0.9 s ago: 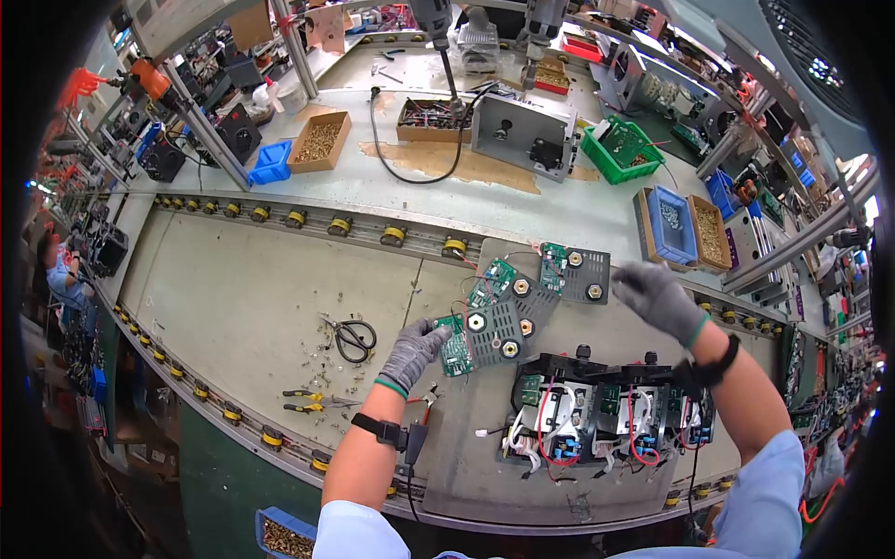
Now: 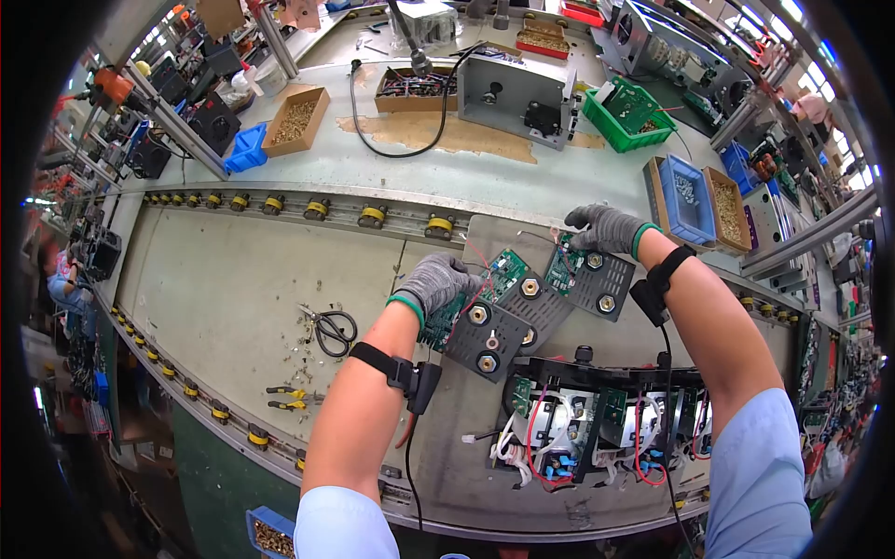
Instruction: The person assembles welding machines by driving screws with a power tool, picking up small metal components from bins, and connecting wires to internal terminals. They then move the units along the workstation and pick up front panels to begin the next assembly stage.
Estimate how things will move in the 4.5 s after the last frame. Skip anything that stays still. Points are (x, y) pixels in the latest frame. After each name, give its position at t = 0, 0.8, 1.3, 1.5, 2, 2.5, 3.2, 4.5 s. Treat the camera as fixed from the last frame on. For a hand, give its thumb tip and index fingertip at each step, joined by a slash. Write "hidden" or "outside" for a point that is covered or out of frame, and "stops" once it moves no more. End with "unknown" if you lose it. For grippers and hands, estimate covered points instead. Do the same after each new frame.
gray front panel with green circuit board: (473, 333) (433, 340) (390, 429) (450, 521) (535, 516) (567, 516) stops
gray front panel with green circuit board: (590, 277) (680, 225) (725, 488) (667, 542) (644, 508) (644, 500) stops
gray front panel with green circuit board: (523, 295) (523, 295) (523, 295) (523, 295) (523, 295) (523, 295) (523, 295) (476, 333)
left hand: (485, 287)/(463, 280) (395, 327)/(400, 323) (319, 431)/(336, 410) (397, 519)/(399, 521) (498, 523)/(497, 521) (522, 543)/(523, 531) (457, 362)/(449, 350) (461, 326)/(447, 336)
right hand: (575, 249)/(569, 227) (726, 213)/(718, 220) (770, 494)/(757, 482) (703, 547)/(694, 538) (661, 518)/(657, 510) (659, 529)/(659, 518) (587, 549)/(613, 540) (589, 539)/(614, 535)

